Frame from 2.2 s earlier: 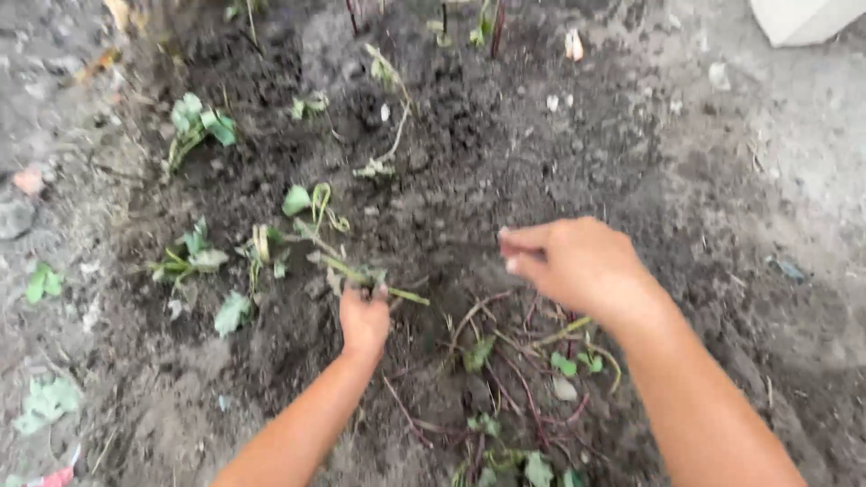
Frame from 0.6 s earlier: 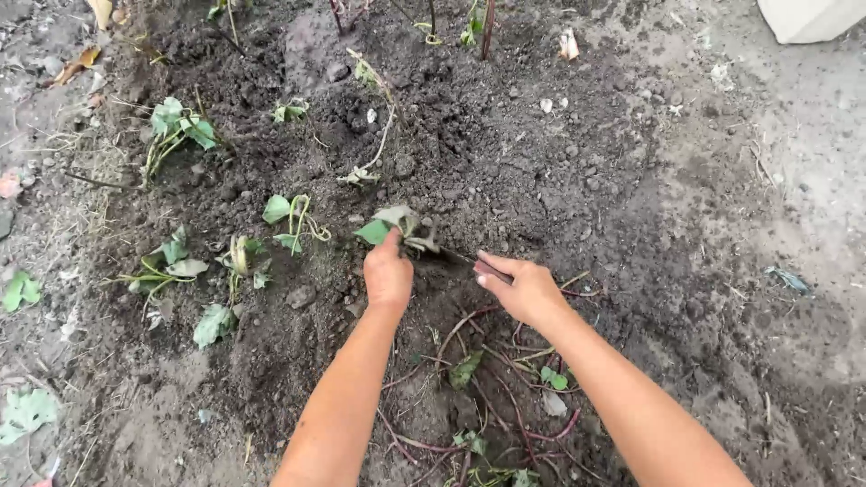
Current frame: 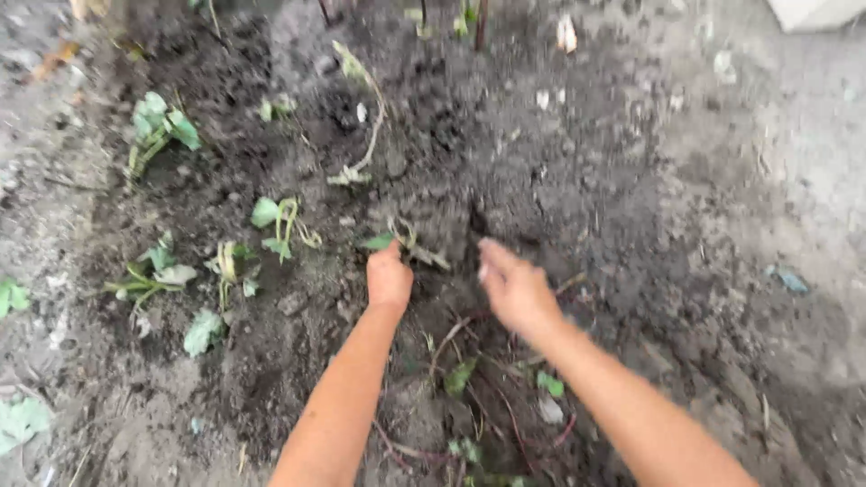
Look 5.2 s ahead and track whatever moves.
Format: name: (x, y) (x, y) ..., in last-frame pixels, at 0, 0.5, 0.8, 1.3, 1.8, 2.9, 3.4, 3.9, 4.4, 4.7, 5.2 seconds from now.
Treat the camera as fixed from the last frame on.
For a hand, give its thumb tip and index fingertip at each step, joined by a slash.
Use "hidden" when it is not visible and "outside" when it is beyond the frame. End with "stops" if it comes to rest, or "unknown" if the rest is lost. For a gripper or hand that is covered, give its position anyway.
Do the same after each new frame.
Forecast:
metal scraper with reddish handle: (482, 237) (481, 236) (495, 304) (431, 362) (393, 374) (522, 295) (488, 256) (482, 249) (452, 350) (419, 363) (361, 326)
small leafy vine cutting: (403, 243) (382, 245) (386, 259) stops
left hand: (395, 271)/(397, 250) (398, 284)/(375, 240) (415, 313)/(369, 269) (402, 397)/(394, 332) (356, 372)/(371, 359) (375, 323)/(347, 285) (363, 285)/(337, 231) (375, 291)/(354, 231) (411, 346)/(399, 302) (362, 331)/(344, 299) (315, 303)/(277, 288)
right hand: (487, 271)/(484, 247) (498, 280)/(496, 247) (510, 340)/(512, 315) (468, 408)/(436, 371) (425, 417)/(404, 381) (541, 313)/(546, 292) (495, 272)/(503, 256) (502, 280)/(506, 253) (475, 372)/(480, 355) (443, 373)/(442, 354) (384, 354)/(394, 309)

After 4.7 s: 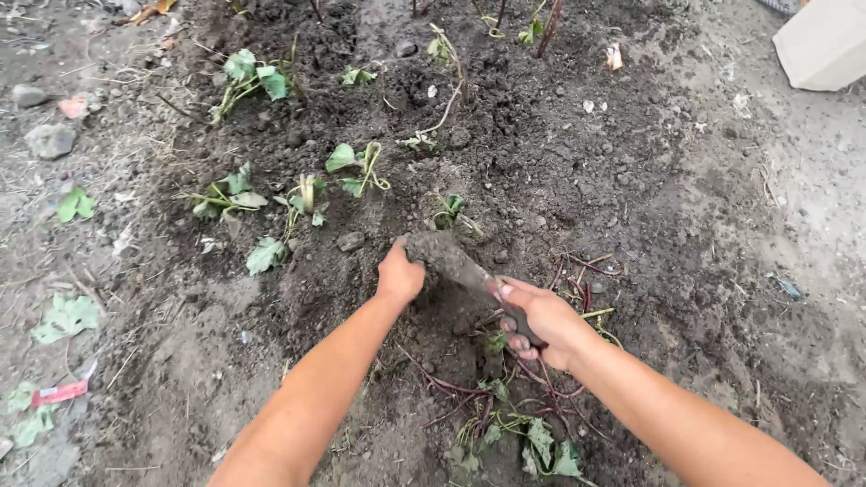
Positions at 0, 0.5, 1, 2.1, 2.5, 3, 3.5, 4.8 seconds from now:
metal scraper with reddish handle: (480, 281) (455, 226) (423, 201) (375, 268) (383, 248) (426, 191) (593, 223) (663, 337)
tangle of purple vine stems: (514, 363) (514, 363) (514, 363) (514, 363) (514, 363) (514, 363) (514, 363) (540, 410)
left hand: (420, 263)/(403, 238) (380, 234)/(343, 221) (370, 247)/(377, 272) (361, 310)/(363, 282) (363, 306)/(365, 285) (361, 303)/(360, 284) (354, 306)/(349, 285) (479, 395)/(529, 394)
right hand: (506, 286)/(498, 281) (486, 233)/(483, 216) (449, 241)/(459, 192) (407, 268)/(398, 277) (415, 262)/(424, 264) (457, 229)/(465, 192) (585, 256)/(584, 238) (653, 381)/(631, 355)

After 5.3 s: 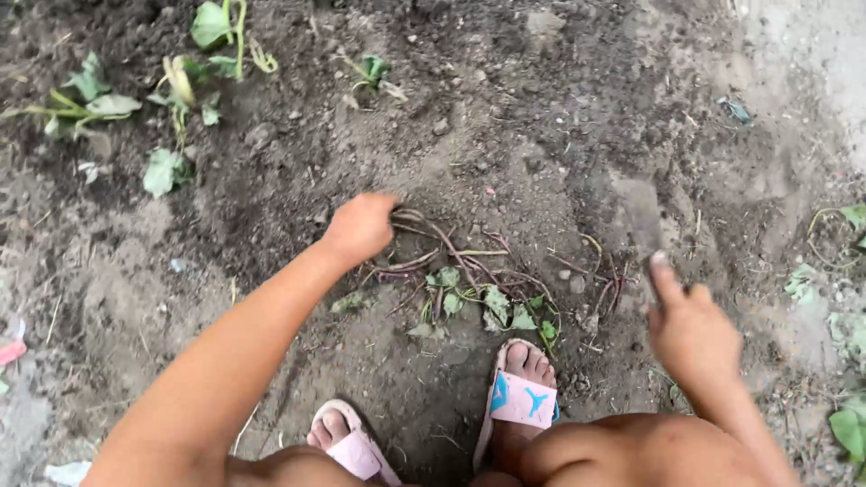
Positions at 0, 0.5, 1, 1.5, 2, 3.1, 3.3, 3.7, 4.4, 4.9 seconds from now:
metal scraper with reddish handle: (649, 250) (570, 272) (570, 272) (570, 272) (570, 272) (570, 272) (570, 272) (570, 272) (619, 245) (682, 60)
green-stemmed cutting with pale leaves: (487, 303) (487, 303) (487, 303) (487, 303) (475, 243) (474, 154) (467, 146) (478, 171) (452, 108) (441, 77)
tangle of purple vine stems: (440, 250) (434, 256) (432, 261) (432, 253) (465, 265) stops
left hand: (378, 222)/(390, 220) (395, 249)/(407, 243) (408, 234)/(413, 234) (442, 235)/(431, 225) (448, 191)/(441, 186) (478, 179)/(463, 148) (477, 177)/(464, 149) (482, 200)/(469, 183) (463, 145)/(455, 132) (460, 108)/(438, 93)
right hand: (647, 308)/(659, 260) (469, 307)/(444, 300) (500, 287)/(495, 278) (465, 262)/(478, 244) (456, 232)/(460, 229) (494, 196)/(504, 189) (486, 209)/(488, 217) (521, 238)/(520, 245) (609, 284)/(624, 274) (665, 152)/(661, 104)

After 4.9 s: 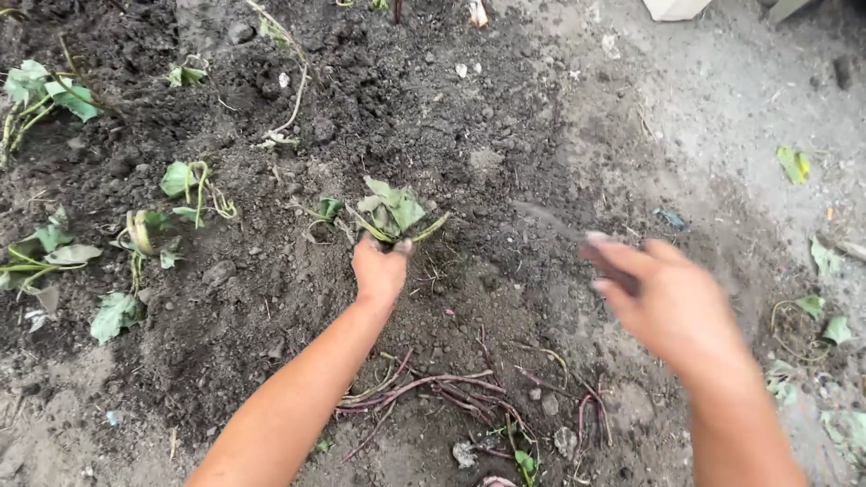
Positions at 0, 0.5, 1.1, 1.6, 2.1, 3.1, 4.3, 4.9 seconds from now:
metal scraper with reddish handle: (575, 241) (631, 162) (643, 160) (609, 199) (606, 176) (504, 172) (416, 125) (468, 331)
green-stemmed cutting with pale leaves: (392, 216) (383, 208) (415, 196) (454, 192) (465, 223) (448, 219) stops
left hand: (411, 243)/(392, 229) (391, 235)/(376, 221) (410, 224)/(402, 208) (435, 219)/(422, 198) (436, 243)/(434, 219) (472, 256)/(432, 217) (464, 257)/(436, 221) (446, 253)/(431, 221)
right hand: (601, 286)/(591, 240) (561, 251)/(555, 226) (557, 265)/(553, 245) (527, 249)/(528, 229) (561, 215)/(559, 209) (508, 285)/(518, 251) (458, 167)/(454, 145) (521, 360)/(529, 333)

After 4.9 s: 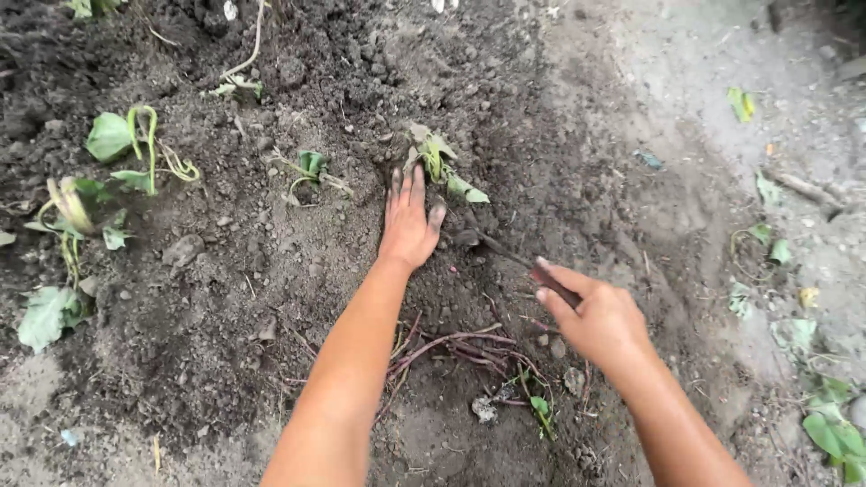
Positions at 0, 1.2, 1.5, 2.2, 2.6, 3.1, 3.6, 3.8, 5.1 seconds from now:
metal scraper with reddish handle: (521, 264) (238, 428) (165, 432) (142, 445) (467, 327) (473, 351) stops
small bunch of bare vine stems: hidden hidden hidden hidden (406, 332) (325, 298) (288, 321) (348, 339) (393, 350)
left hand: (443, 202)/(421, 169) (471, 440)/(488, 416) (471, 450)/(474, 437) (445, 447)/(444, 427) (397, 333)/(403, 328) (320, 289)/(335, 277) (280, 309)/(292, 292) (342, 327)/(348, 305) (380, 377)/(400, 348)
right hand: (545, 299)/(545, 273) (340, 467)/(293, 431) (219, 445)/(208, 395) (192, 451)/(182, 403) (484, 371)/(487, 330) (355, 424)/(366, 406) (398, 406)/(403, 400) (387, 400)/(394, 387) (413, 389)/(406, 373)

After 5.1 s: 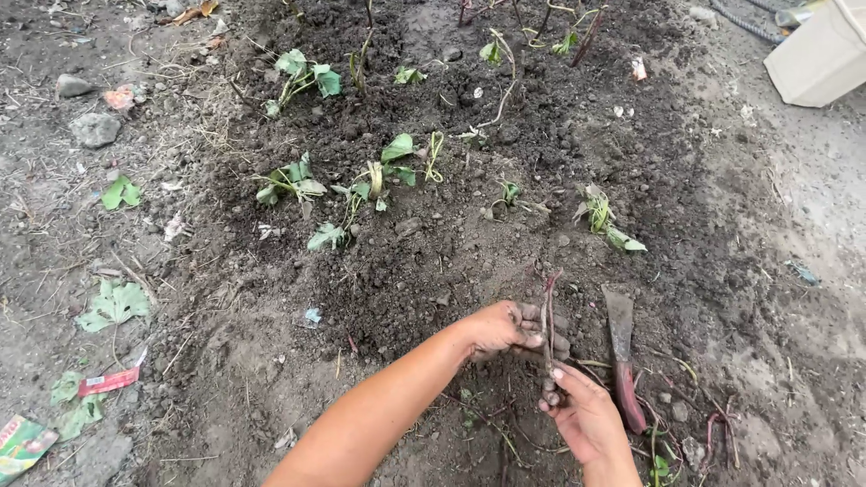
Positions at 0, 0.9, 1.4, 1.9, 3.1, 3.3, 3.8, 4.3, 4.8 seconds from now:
metal scraper with reddish handle: (622, 354) (620, 345) (465, 351) (361, 320) (376, 336) (373, 317) (334, 316) (374, 326) (396, 333)
small bunch of bare vine stems: (549, 335) (461, 280) (308, 276) (292, 312) (286, 332) (289, 341) (232, 370) (266, 343) (308, 355)
left hand: (542, 346)/(560, 331) (468, 295)/(471, 284) (314, 271)/(313, 263) (309, 309)/(309, 308) (316, 330)/(313, 325) (306, 333)/(300, 331) (253, 349)/(240, 371) (283, 335)/(275, 335) (329, 355)/(314, 356)
right hand: (554, 376)/(548, 365) (604, 398)/(638, 352) (489, 380)/(472, 336) (402, 354)/(399, 320) (403, 376)/(391, 351) (404, 343)/(403, 312) (372, 326)/(377, 308) (414, 343)/(412, 323) (435, 371)/(411, 346)

